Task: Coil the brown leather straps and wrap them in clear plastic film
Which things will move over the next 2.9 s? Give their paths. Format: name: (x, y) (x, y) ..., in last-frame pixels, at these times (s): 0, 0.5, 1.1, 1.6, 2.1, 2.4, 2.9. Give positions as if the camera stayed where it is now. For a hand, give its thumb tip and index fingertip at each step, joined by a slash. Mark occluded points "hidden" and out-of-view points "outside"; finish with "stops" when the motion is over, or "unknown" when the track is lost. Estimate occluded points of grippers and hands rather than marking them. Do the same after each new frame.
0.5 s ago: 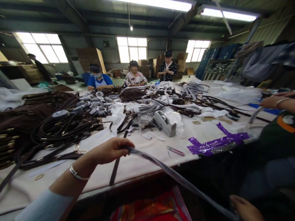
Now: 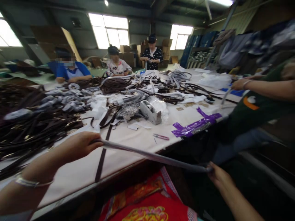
strap sleeved in translucent plastic film: (156, 158) (154, 147) (145, 154) (143, 157) (144, 159) (142, 161) (140, 162)
left hand: (103, 145)/(98, 147) (101, 146)/(105, 148) (120, 146)/(123, 143) (135, 155)/(138, 155) (129, 156)/(129, 160) (134, 160)/(141, 157) (132, 158)/(134, 161)
right hand: (208, 163)/(211, 164) (209, 167)/(210, 166) (145, 156)/(150, 167) (148, 159)/(145, 161) (152, 159)/(148, 157) (150, 162)/(146, 160) (146, 164)/(144, 168)

